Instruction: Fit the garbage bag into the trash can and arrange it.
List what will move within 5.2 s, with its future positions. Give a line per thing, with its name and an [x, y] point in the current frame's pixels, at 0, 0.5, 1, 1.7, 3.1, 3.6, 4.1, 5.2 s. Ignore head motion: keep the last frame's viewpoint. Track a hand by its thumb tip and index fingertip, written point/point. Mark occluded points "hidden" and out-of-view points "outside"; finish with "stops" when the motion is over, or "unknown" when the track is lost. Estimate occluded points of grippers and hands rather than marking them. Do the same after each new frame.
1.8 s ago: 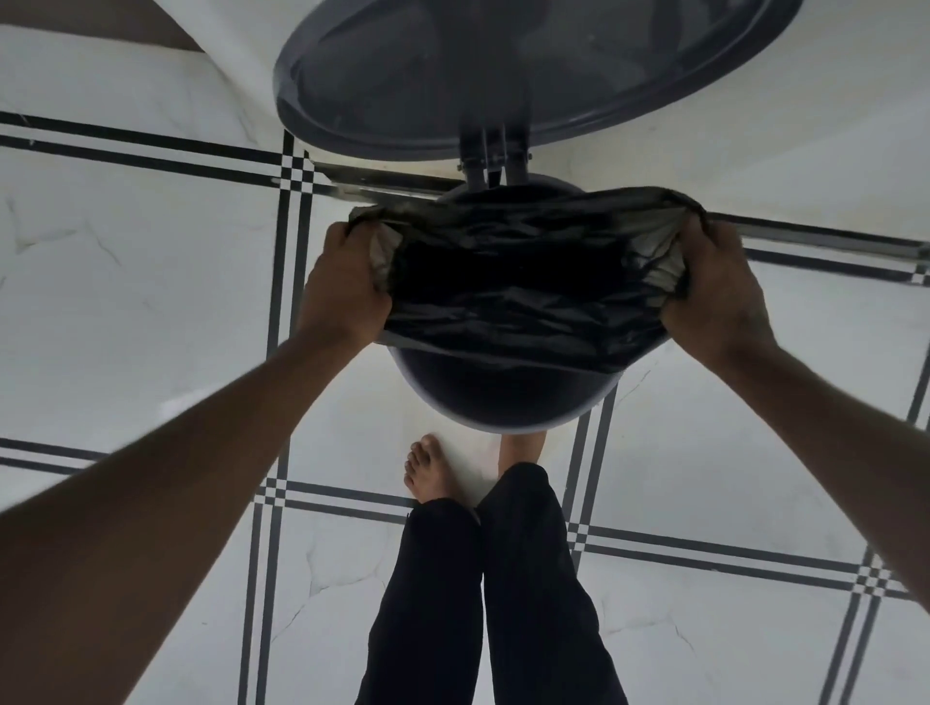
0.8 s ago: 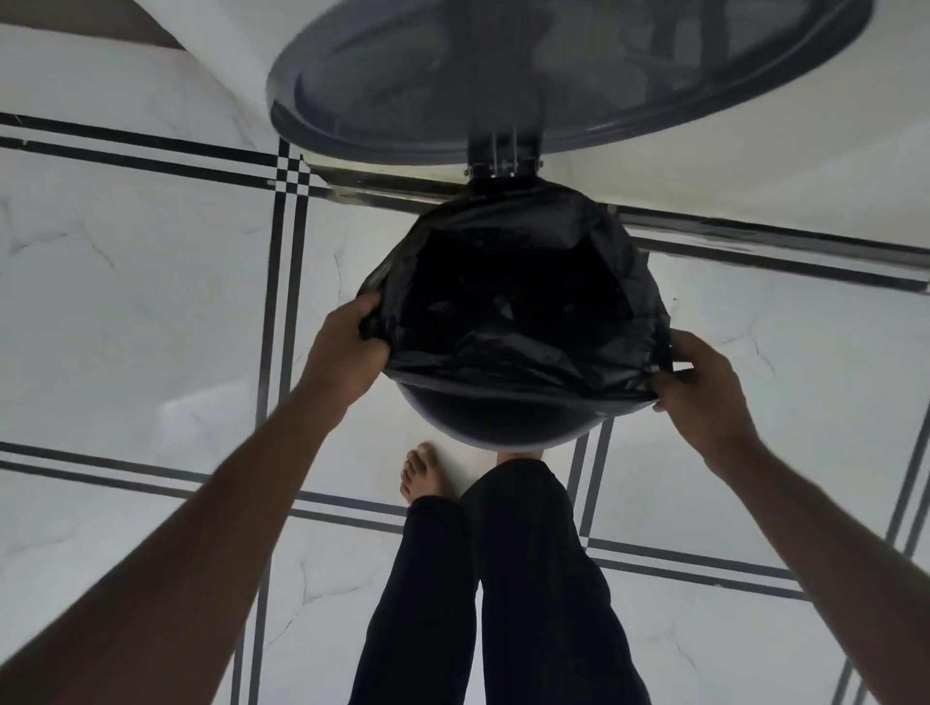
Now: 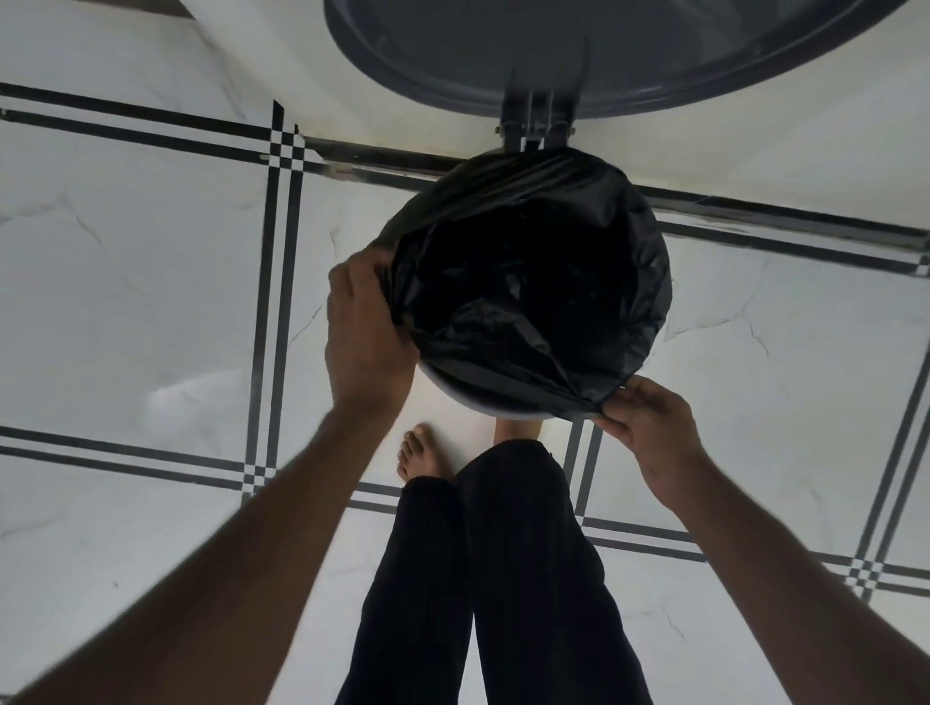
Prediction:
black garbage bag: [529, 283] [543, 297] [559, 303] [534, 302] [529, 282] [527, 281] [538, 272] [537, 277]
left hand: [404, 318]/[389, 262] [404, 369]/[403, 363] [398, 347]/[388, 331] [411, 262]/[393, 241] [409, 188]/[410, 209] [401, 247]/[411, 254] [417, 254]/[405, 255] [412, 252]/[407, 253]
right hand: [604, 410]/[597, 389] [596, 427]/[596, 385] [637, 384]/[625, 343] [622, 224]/[628, 190] [623, 180]/[606, 163] [647, 218]/[654, 192] [491, 278]/[500, 235] [473, 345]/[497, 332]

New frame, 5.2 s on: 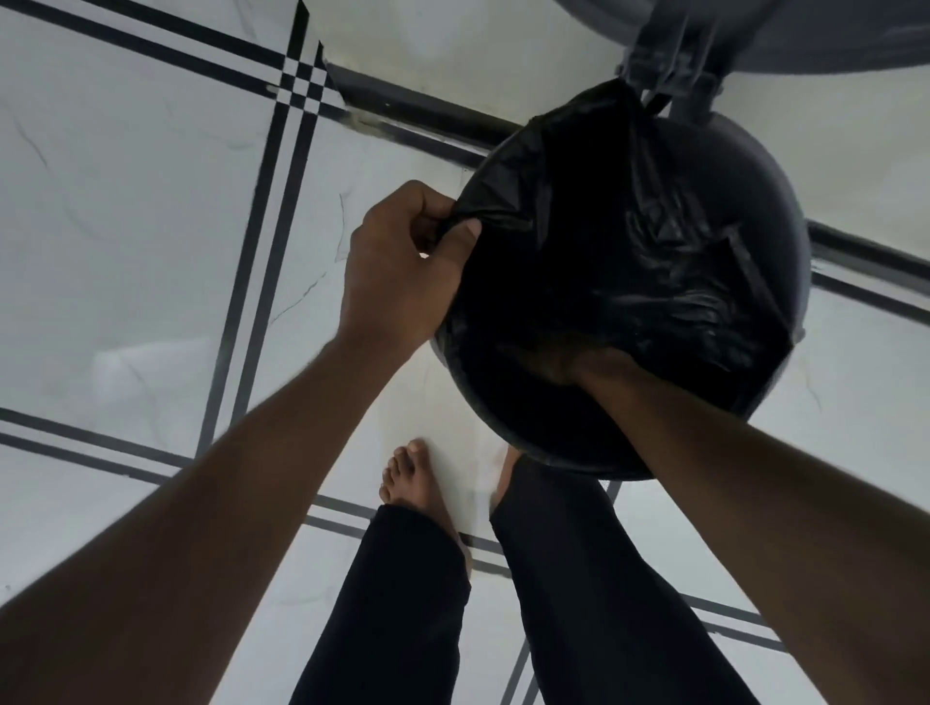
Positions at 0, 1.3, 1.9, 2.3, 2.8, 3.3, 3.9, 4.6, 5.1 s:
left hand: [471, 221]/[462, 222] [478, 217]/[472, 220] [406, 260]/[431, 267] [475, 414]/[464, 374] [462, 421]/[469, 391] [483, 430]/[477, 406] [423, 343]/[470, 384] [417, 349]/[480, 376] [392, 349]/[475, 371]
right hand: [502, 357]/[528, 343] [811, 143]/[769, 170] [807, 351]/[779, 344] [762, 415]/[780, 403] [737, 430]/[727, 411] [733, 426]/[698, 402] [820, 360]/[749, 375] [734, 430]/[652, 415] [809, 399]/[717, 396]

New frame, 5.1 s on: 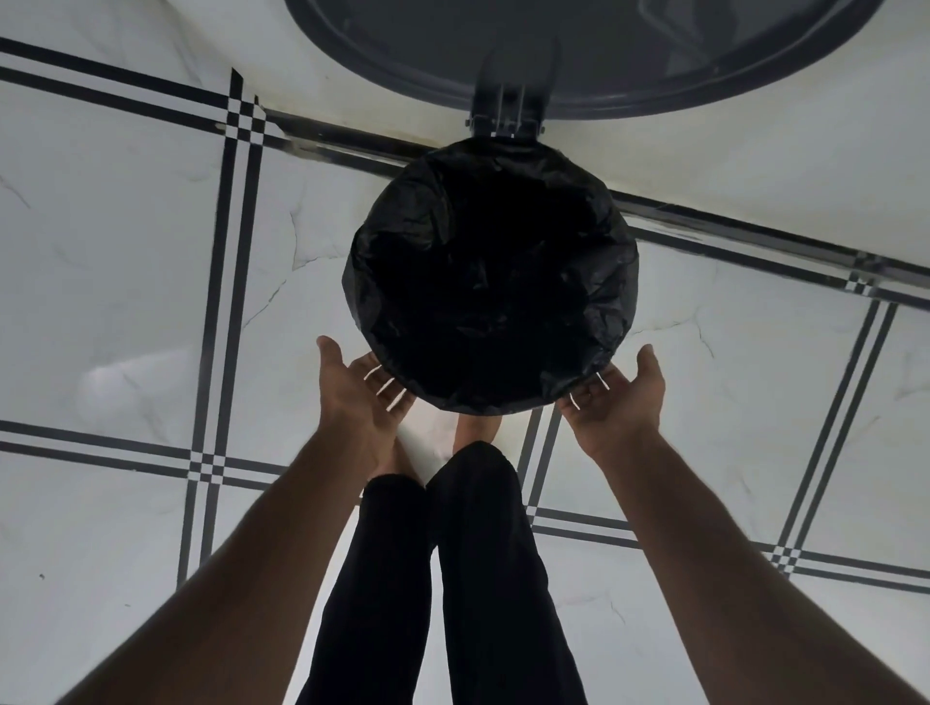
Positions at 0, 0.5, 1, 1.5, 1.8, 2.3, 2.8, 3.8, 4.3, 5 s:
left hand: [327, 339]/[393, 349] [343, 283]/[354, 289] [350, 232]/[335, 270] [371, 201]/[374, 241] [428, 141]/[433, 160] [441, 149]/[450, 146] [448, 148]/[460, 147] [360, 221]/[363, 255] [447, 208]/[450, 166] [440, 151]/[445, 162]
right hand: [635, 346]/[583, 351] [643, 287]/[627, 288] [617, 246]/[631, 234] [579, 160]/[578, 193] [581, 134]/[574, 157] [577, 119]/[582, 187] [578, 126]/[577, 169] [658, 224]/[649, 260] [643, 229]/[612, 214] [627, 181]/[597, 223]

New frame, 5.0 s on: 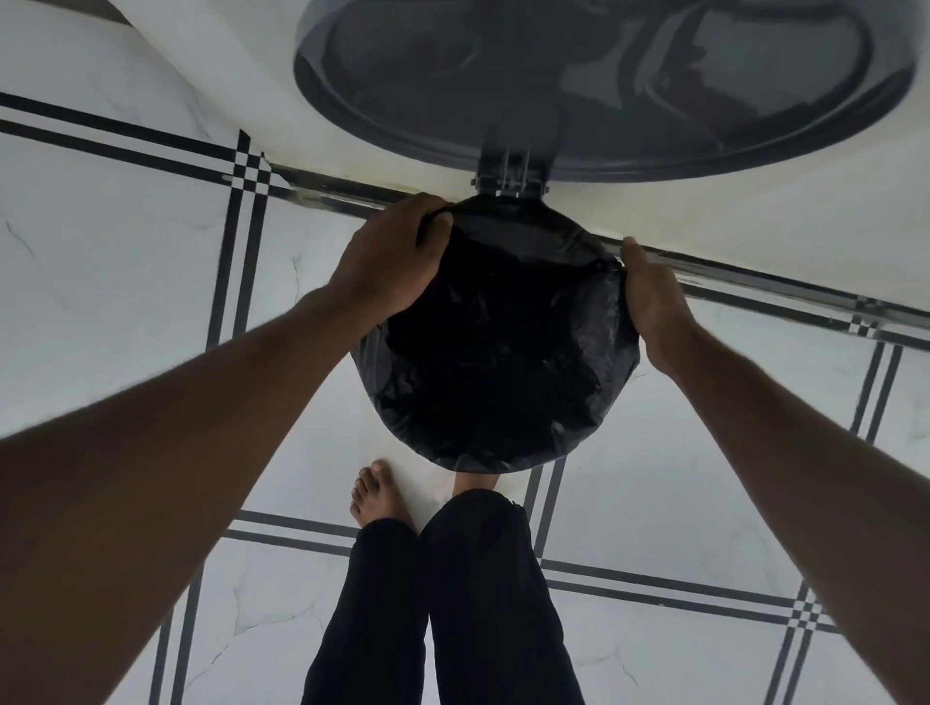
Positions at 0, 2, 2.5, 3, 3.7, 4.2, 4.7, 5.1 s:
black garbage bag: [498, 334] [495, 323] [491, 315] [488, 315] [484, 320] [493, 323] [497, 329] [504, 332]
left hand: [443, 212]/[447, 220] [493, 383]/[501, 343] [509, 361]/[502, 326] [487, 358]/[475, 343] [528, 342]/[515, 327] [535, 367]/[532, 360] [416, 368]/[441, 314] [376, 358]/[381, 299]
right hand: [628, 236]/[598, 274] [639, 299]/[619, 354] [612, 326]/[611, 341] [607, 333]/[611, 347] [618, 327]/[606, 326] [624, 325]/[616, 366] [646, 320]/[624, 326] [654, 353]/[623, 341]

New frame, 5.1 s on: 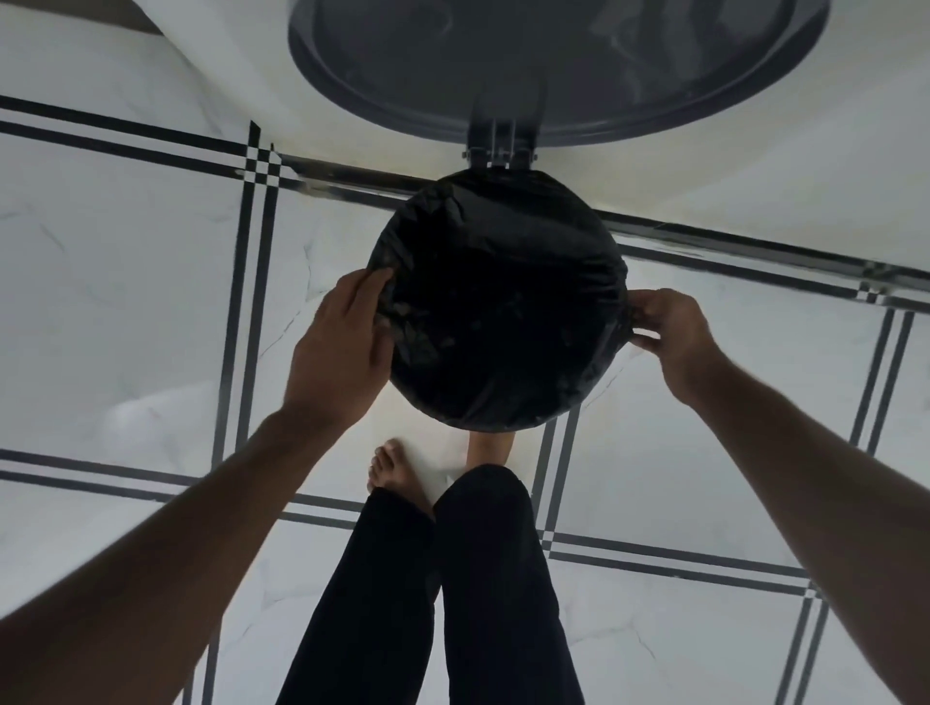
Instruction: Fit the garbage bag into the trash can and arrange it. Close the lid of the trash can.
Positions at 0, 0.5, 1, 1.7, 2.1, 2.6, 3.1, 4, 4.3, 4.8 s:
gray round trash can lid: [557, 44] [557, 44] [557, 44] [557, 44] [557, 44] [557, 44] [557, 44] [584, 46] [531, 250] [503, 310]
left hand: [379, 324]/[382, 268] [372, 330]/[382, 270] [379, 336]/[387, 274] [375, 311]/[384, 246] [398, 285]/[389, 216] [361, 244]/[363, 222] [348, 289]/[345, 255] [359, 112]/outside [371, 341]/[394, 271] [438, 388]/[382, 349]
right hand: [646, 313]/[616, 303] [614, 341]/[607, 308] [626, 352]/[613, 331] [643, 275]/[649, 233] [622, 234]/[609, 250] [659, 225]/[659, 229] [652, 262]/[676, 236] [776, 135]/outside [678, 366]/[682, 303] [570, 452]/[593, 377]

